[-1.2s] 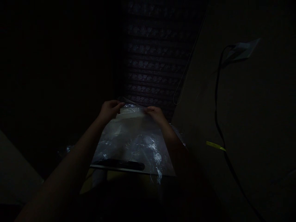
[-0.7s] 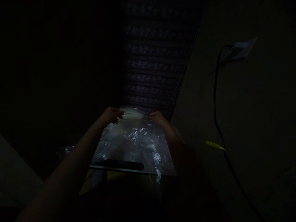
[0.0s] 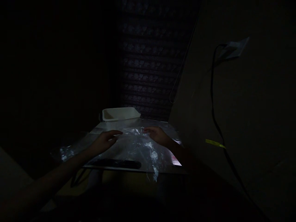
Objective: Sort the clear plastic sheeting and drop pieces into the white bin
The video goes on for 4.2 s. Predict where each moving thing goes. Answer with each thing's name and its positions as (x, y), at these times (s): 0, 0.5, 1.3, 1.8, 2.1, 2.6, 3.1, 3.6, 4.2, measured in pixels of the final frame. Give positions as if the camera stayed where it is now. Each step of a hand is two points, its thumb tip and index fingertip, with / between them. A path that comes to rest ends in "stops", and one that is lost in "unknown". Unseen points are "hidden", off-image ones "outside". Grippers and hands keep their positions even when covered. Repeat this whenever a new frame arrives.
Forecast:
clear plastic sheet: (133, 139) (133, 145) (127, 145) (129, 145) (129, 145) (129, 147) stops
left hand: (120, 138)/(124, 134) (115, 150)/(120, 150) (114, 155)/(118, 154) (117, 153)/(115, 142) (115, 153)/(115, 143) (115, 156)/(117, 152) (113, 159)/(117, 151) stops
right hand: (150, 135)/(143, 130) (149, 141)/(145, 141) (121, 135)/(119, 133) (122, 129)/(121, 130) (123, 127)/(122, 129) (126, 130)/(126, 130) (129, 133)/(129, 131) (125, 139)/(122, 133) (127, 137)/(123, 134)

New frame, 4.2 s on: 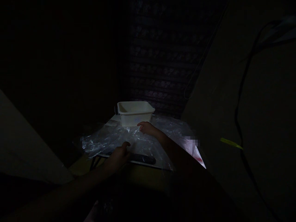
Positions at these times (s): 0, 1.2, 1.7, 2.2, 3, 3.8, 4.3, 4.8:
clear plastic sheet: (142, 142) (142, 143) (142, 143) (142, 144) (143, 144) (146, 143) (147, 142) (149, 142)
left hand: (128, 154)/(131, 146) (129, 154)/(132, 147) (130, 156)/(132, 147) (134, 159)/(133, 160) (134, 177)/(140, 157) (137, 166)/(147, 159) (145, 168)/(151, 161) (149, 175)/(156, 165)
right hand: (140, 130)/(136, 127) (144, 137)/(149, 140) (153, 135)/(153, 135) (142, 134)/(141, 134) (139, 135)/(142, 121) (159, 130)/(161, 137) (163, 142)/(164, 147) (164, 135)/(167, 140)

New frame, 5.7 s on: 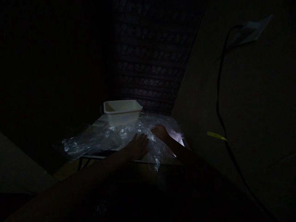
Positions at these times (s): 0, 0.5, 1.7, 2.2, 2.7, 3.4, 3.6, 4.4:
left hand: (149, 151)/(149, 140) (150, 148)/(150, 140) (141, 145)/(142, 136) (143, 149)/(145, 139) (143, 136)/(148, 133) (148, 133)/(147, 133) stops
right hand: (152, 130)/(152, 133) (149, 132)/(149, 133) (149, 138)/(148, 136) (149, 136)/(149, 137) (149, 140)/(145, 132) (153, 138)/(148, 130) (153, 137)/(148, 131) (153, 137)/(152, 138)

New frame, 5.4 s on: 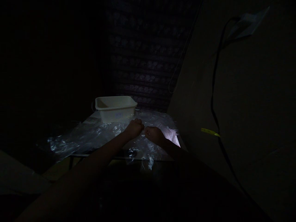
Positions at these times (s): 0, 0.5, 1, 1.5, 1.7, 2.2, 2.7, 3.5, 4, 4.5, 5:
left hand: (143, 129)/(141, 130) (143, 129)/(142, 130) (144, 129)/(142, 130) (143, 129)/(142, 129) (144, 129)/(142, 130) (129, 123)/(130, 124) (124, 134)/(124, 136) (120, 144)/(126, 141) (120, 139)/(125, 136) (123, 136)/(126, 135) (123, 136)/(124, 137)

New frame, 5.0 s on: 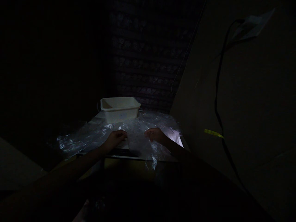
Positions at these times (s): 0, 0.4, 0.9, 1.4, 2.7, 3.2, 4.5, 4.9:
left hand: (127, 136)/(128, 137) (127, 133)/(126, 136) (128, 134)/(126, 132) (128, 137)/(126, 132) (129, 135)/(131, 131) (131, 137)/(132, 131) (127, 131)/(123, 126) (130, 135)/(128, 124)
right hand: (146, 136)/(145, 135) (148, 132)/(148, 136) (147, 133)/(148, 136) (147, 134)/(148, 138) (148, 135)/(149, 134) (148, 131)/(149, 130) (147, 136)/(148, 136) (147, 136)/(146, 135)

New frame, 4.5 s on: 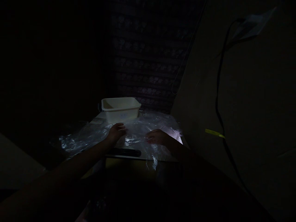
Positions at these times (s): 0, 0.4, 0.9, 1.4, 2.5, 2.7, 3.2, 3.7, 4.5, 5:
left hand: (127, 131)/(124, 126) (130, 135)/(128, 124) (129, 130)/(130, 128) (130, 126)/(131, 128) (131, 128)/(130, 128) (132, 129)/(132, 130) (131, 128)/(131, 127) (134, 131)/(135, 130) stops
right hand: (148, 136)/(148, 136) (147, 136)/(146, 135) (150, 124)/(149, 127) (143, 127)/(141, 123) (147, 124)/(148, 124) (148, 123)/(148, 123) (145, 127)/(144, 128) (143, 130)/(143, 131) (142, 130)/(143, 133) (142, 129)/(141, 130)

